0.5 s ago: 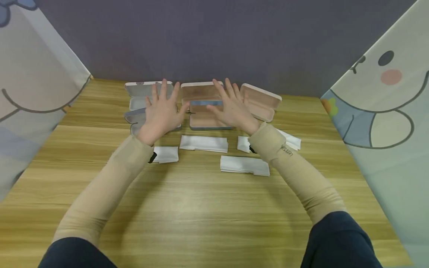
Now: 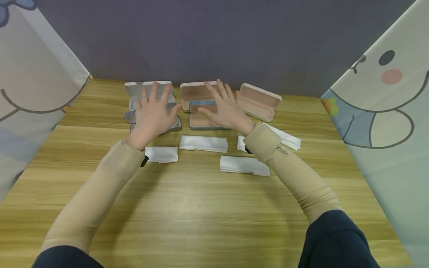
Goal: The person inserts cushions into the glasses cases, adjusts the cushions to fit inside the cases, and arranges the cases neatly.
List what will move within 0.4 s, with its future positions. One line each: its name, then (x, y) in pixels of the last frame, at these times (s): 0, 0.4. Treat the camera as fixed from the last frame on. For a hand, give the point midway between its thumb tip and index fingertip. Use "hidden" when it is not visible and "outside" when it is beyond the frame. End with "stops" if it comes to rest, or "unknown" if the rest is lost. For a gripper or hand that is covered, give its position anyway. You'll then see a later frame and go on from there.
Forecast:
left hand: (171, 91) (164, 97)

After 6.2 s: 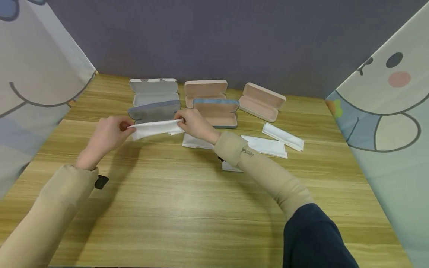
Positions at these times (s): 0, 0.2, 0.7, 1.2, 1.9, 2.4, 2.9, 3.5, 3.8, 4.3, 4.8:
left hand: (129, 127) (130, 123) (131, 120) (130, 123) (133, 124) (131, 127) (130, 128) (124, 114) (126, 112) (126, 110) (131, 114)
right hand: (172, 121) (173, 116) (175, 113) (173, 115) (172, 116) (173, 114) (176, 116) (172, 111) (174, 100) (174, 101) (173, 111)

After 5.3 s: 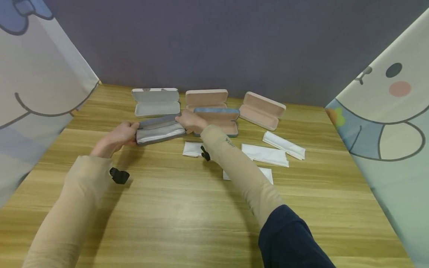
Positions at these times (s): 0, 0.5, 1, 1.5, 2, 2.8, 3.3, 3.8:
dark gray glasses case: (160, 129) (160, 130) (159, 130) (158, 130) (158, 130) (158, 131) (156, 134) (148, 138)
left hand: (134, 125) (134, 128) (132, 128) (132, 129) (133, 131) (132, 137) (130, 140) (120, 144)
right hand: (175, 114) (175, 122) (175, 124) (175, 125) (175, 125) (178, 133) (174, 136) (166, 140)

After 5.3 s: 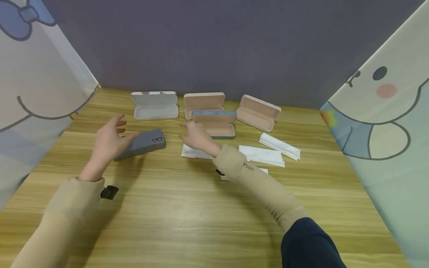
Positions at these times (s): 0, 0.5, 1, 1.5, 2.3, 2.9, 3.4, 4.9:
folded white tissue cushion: (198, 153) (198, 153) (198, 153) (198, 153) (205, 150) (205, 152) (209, 142) (213, 130)
left hand: (124, 123) (162, 120) (180, 129) (186, 138) (184, 148) (181, 149) (186, 140) (189, 127)
right hand: (176, 129) (202, 127) (217, 137) (221, 145) (228, 154) (226, 155) (231, 141) (236, 128)

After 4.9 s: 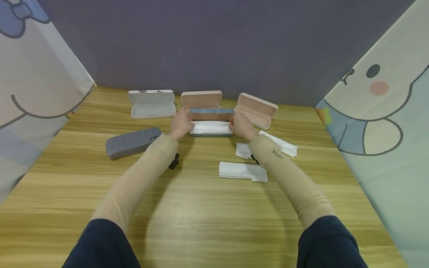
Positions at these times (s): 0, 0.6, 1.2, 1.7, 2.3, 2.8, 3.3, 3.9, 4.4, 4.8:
left hand: (187, 125) (187, 125) (189, 126) (191, 115) (192, 113) (190, 113) (190, 116) (189, 116) (190, 119) (188, 121)
right hand: (234, 125) (230, 127) (236, 127) (230, 121) (230, 112) (228, 118) (227, 121) (228, 123) (228, 127) (230, 130)

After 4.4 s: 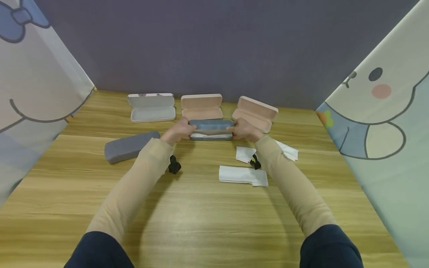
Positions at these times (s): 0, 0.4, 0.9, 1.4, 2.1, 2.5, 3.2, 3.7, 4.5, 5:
blue glasses case with pink lining: (211, 130) (212, 130) (211, 131) (209, 133) (197, 146) (187, 150) (174, 156) (162, 158) (156, 159) (155, 158)
left hand: (189, 122) (187, 124) (186, 127) (186, 137) (175, 156) (163, 161) (147, 167) (131, 168) (121, 167) (142, 136)
right hand: (228, 130) (230, 134) (228, 136) (227, 140) (214, 147) (206, 152) (192, 157) (181, 164) (176, 164) (203, 139)

